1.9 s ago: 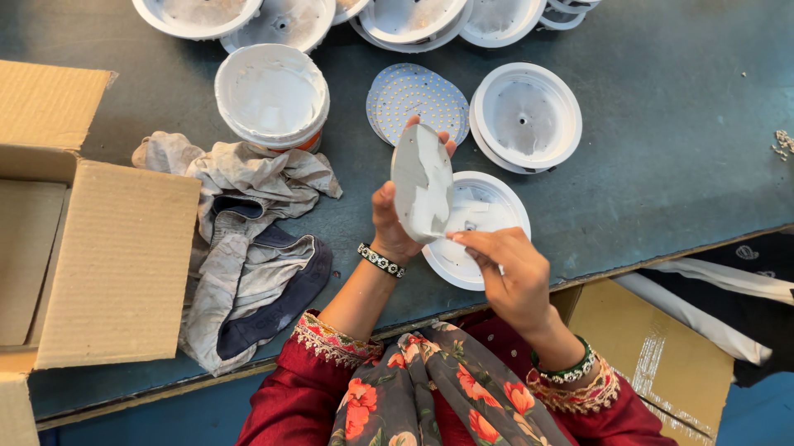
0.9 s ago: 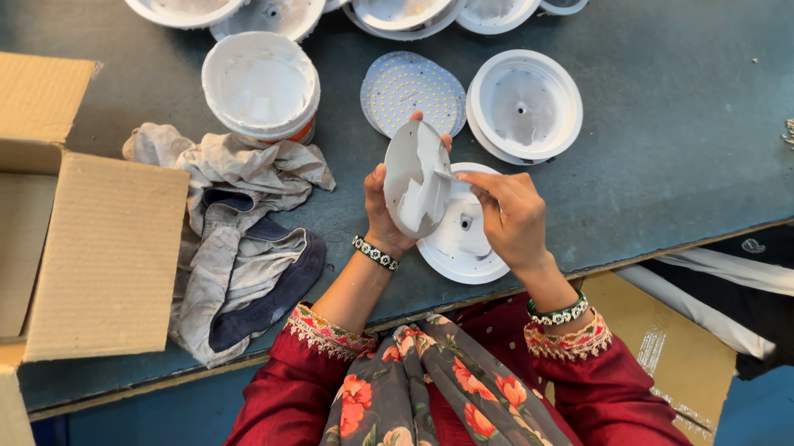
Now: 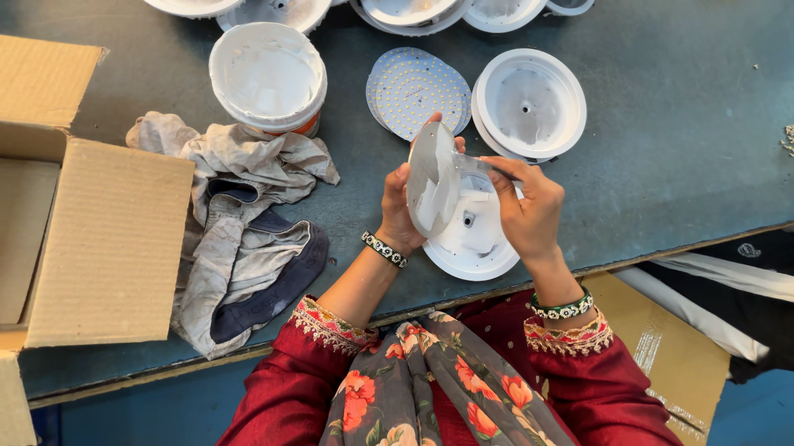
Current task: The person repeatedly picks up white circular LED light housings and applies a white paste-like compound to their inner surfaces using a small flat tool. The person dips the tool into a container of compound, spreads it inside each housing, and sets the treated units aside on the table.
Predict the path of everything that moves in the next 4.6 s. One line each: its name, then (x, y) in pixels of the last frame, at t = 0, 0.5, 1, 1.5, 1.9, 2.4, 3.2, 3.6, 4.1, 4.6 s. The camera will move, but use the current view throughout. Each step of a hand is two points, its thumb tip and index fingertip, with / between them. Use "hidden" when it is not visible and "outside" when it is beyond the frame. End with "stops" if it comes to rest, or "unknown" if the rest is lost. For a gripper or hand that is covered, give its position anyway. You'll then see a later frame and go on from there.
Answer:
flat metal scraper: (480, 167) (463, 163) (492, 173) (462, 161) (436, 182) (426, 233) (478, 184) (436, 199) (427, 248) (608, 250)
round LED plate: (433, 178) (443, 184) (443, 186) (444, 179) (434, 176) (417, 169) (425, 174) (425, 173) (405, 168) (476, 206)
left hand: (403, 168)/(440, 114) (422, 165)/(452, 127) (423, 168)/(454, 124) (427, 168)/(437, 120) (404, 164)/(425, 115) (387, 152)/(402, 109) (384, 160)/(427, 111) (380, 161)/(424, 106) (361, 159)/(388, 107) (507, 251)/(533, 185)
right hand: (491, 169)/(487, 157) (494, 168)/(480, 161) (502, 177)/(499, 165) (465, 168)/(463, 151) (457, 203)/(447, 185) (449, 255)/(442, 243) (492, 196)/(477, 179) (463, 217)/(448, 203) (464, 261)/(445, 247) (617, 257)/(620, 244)

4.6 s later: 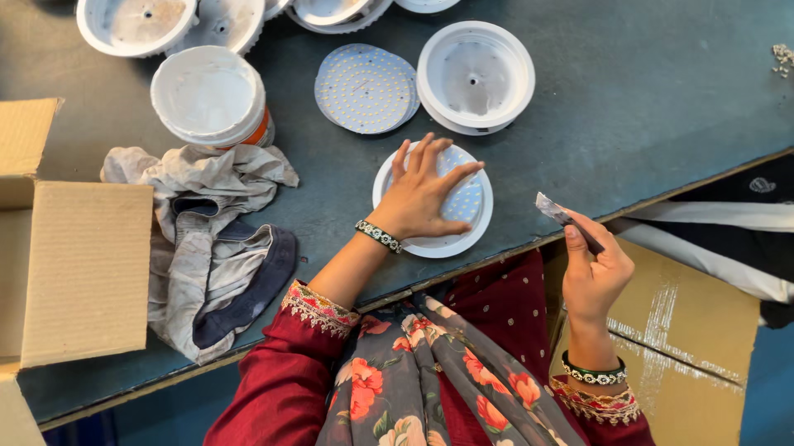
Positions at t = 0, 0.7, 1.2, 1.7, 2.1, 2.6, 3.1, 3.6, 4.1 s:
flat metal scraper: (561, 217) (646, 238) (666, 259) (589, 222) (582, 227) (495, 209) (402, 196) (401, 227) (413, 197)
round LED plate: (439, 196) (508, 181) (691, 33) stops
white round light housing: (433, 198) (514, 179) (689, 33) stops
white round light housing: (476, 76) (476, 76) (476, 76) (490, 64) (496, 70) (423, 214) stops
left hand: (469, 235)/(481, 166) (494, 196)/(465, 161) (602, 110)/(604, 92) (483, 118)/(486, 106) (469, 119)/(476, 112) (409, 224)/(394, 188) (389, 175)/(392, 170) (384, 175)/(387, 168) (389, 177)/(393, 171)
right hand: (570, 223)/(572, 209) (654, 248)/(659, 235) (670, 267)/(680, 255) (605, 229)/(602, 219) (600, 231)/(597, 221) (508, 213)/(506, 206) (429, 205)/(402, 199) (423, 242)/(399, 237) (440, 200)/(415, 199)

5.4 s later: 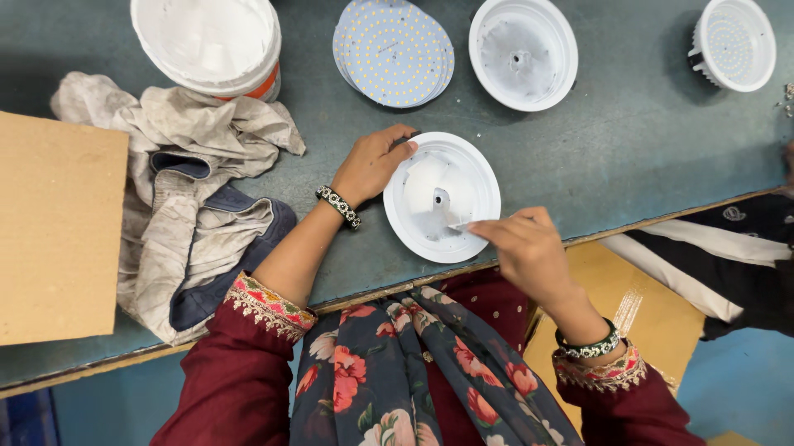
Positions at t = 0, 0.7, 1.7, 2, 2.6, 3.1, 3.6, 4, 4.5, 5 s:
flat metal scraper: (464, 227) (518, 190) (286, 9) outside outside outside (510, 161) (469, 162) (474, 199) (457, 171)
white round light housing: (440, 197) (469, 191) (459, 191) (463, 190) (462, 190) (467, 189) (463, 192) stops
left hand: (410, 145)/(411, 137) (440, 145)/(434, 128) (439, 146)/(438, 131) (442, 144)/(441, 128) (441, 144)/(442, 131) (443, 142)/(443, 127) (441, 145)/(443, 130) (433, 142)/(445, 129) (433, 140)/(446, 133) (431, 139)/(442, 136)
right hand: (503, 236)/(476, 225) (530, 199)/(527, 186) (352, 7)/(308, 19) outside (248, 6)/(255, 6) outside (521, 171)/(505, 154) (488, 174)/(475, 157) (494, 222)/(478, 202) (474, 184)/(460, 173)

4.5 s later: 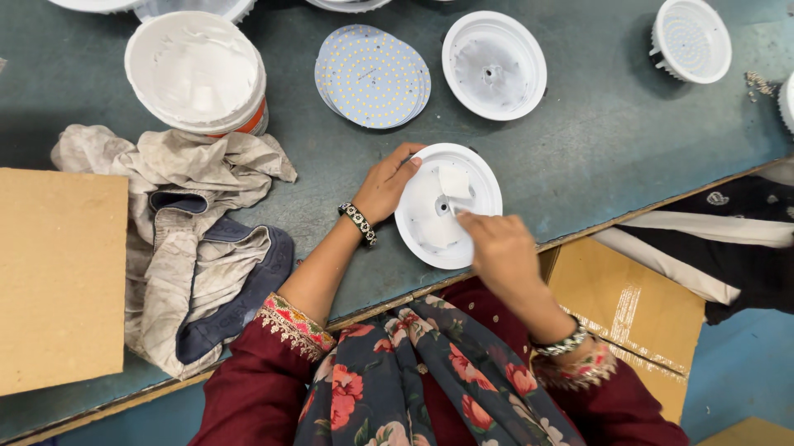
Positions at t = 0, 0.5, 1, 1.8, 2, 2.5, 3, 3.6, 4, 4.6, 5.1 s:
flat metal scraper: (459, 211) (441, 186) (458, 194) (462, 221) (458, 236) (497, 198) (460, 196) (431, 177) (440, 226) (449, 200) (448, 216)
right hand: (480, 230)/(463, 213) (458, 197)/(444, 188) (484, 194)/(464, 192) (477, 234)/(460, 223) (475, 245)/(465, 236) (499, 205)/(498, 191) (485, 203)/(467, 197) (454, 185)/(440, 176) (465, 231)/(445, 223) (479, 203)/(459, 196) (471, 226)/(452, 216)

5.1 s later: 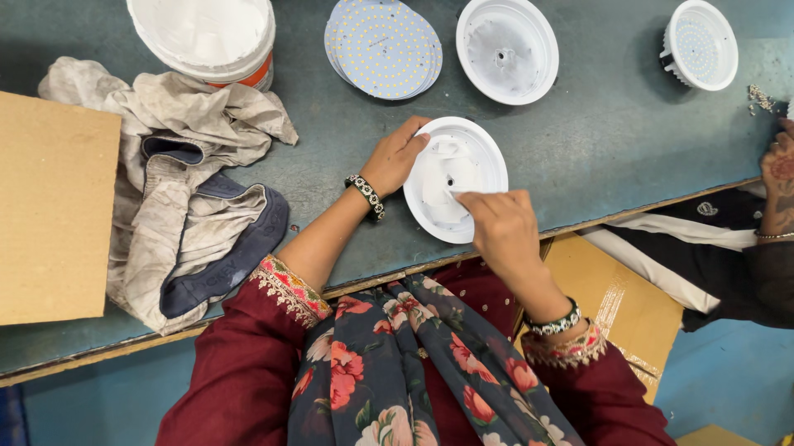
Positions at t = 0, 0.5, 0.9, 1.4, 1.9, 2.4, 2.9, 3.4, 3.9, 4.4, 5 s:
flat metal scraper: (457, 196) (511, 186) (516, 192) (527, 192) (456, 146) (436, 176) (462, 147) outside outside outside outside
round LED plate: (385, 50) (385, 50) (385, 50) (397, 20) (428, 125) (409, 123) (385, 118) (362, 130) (363, 117) (369, 115) (341, 101)
left hand: (426, 134)/(434, 128) (416, 116)/(411, 101) (438, 84)/outside (439, 61)/outside (383, 100)/(448, 57) (357, 89)/(416, 59) (337, 96)/(389, 51) (294, 98)/(395, 62) (304, 90)/(396, 59) (310, 87)/(402, 65) (263, 70)/(350, 41)
right hand: (479, 209)/(460, 196) (523, 194)/(518, 180) (520, 194)/(519, 180) (539, 195)/(536, 182) (487, 165)/(475, 151) (462, 195)/(447, 182) (477, 164)/(474, 145) outside (230, 10)/outside outside outside

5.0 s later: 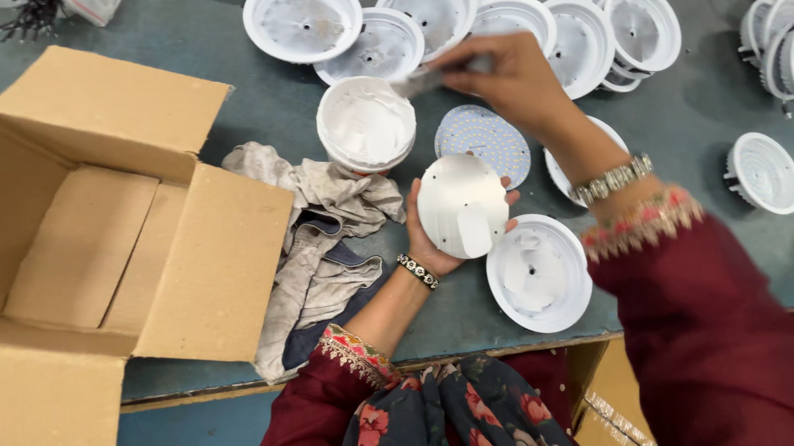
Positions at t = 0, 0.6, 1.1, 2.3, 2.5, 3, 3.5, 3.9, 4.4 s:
flat metal scraper: (428, 79) (474, 177) (472, 198) (506, 183) (498, 187) (495, 191) (482, 186) (428, 239) (471, 191)
round LED plate: (463, 206) (460, 203) (456, 204) (479, 208) (476, 208) (464, 203) (455, 200) (441, 199) (456, 202)
left hand: (411, 179)/(478, 162) (418, 186)/(463, 154) (418, 188)/(456, 155) (475, 222)/(472, 152) (468, 216)/(469, 151) (434, 195)/(466, 155) (417, 188)/(455, 152) (394, 178)/(432, 144) (422, 191)/(458, 143)
right hand: (449, 88)/(437, 72) (499, 202)/(487, 180) (488, 228)/(477, 207) (508, 185)/(505, 169) (500, 192)/(499, 175) (506, 205)/(503, 188) (501, 198)/(488, 181) (460, 265)/(438, 252) (495, 209)/(487, 195)

